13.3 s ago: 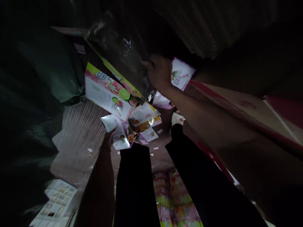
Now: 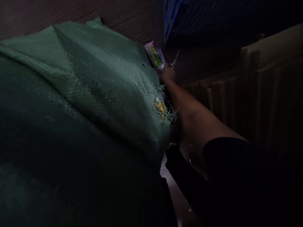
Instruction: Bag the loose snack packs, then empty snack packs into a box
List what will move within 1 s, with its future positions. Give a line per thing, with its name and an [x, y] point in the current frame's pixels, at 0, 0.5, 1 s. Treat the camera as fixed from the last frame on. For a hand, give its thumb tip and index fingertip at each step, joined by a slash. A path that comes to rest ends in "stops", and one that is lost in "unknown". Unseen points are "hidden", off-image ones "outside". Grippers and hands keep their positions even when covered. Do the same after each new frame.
pink and white snack pack: [155, 56] [143, 49] hidden
right hand: [162, 70]/[167, 70] [167, 80]/[165, 74] unknown

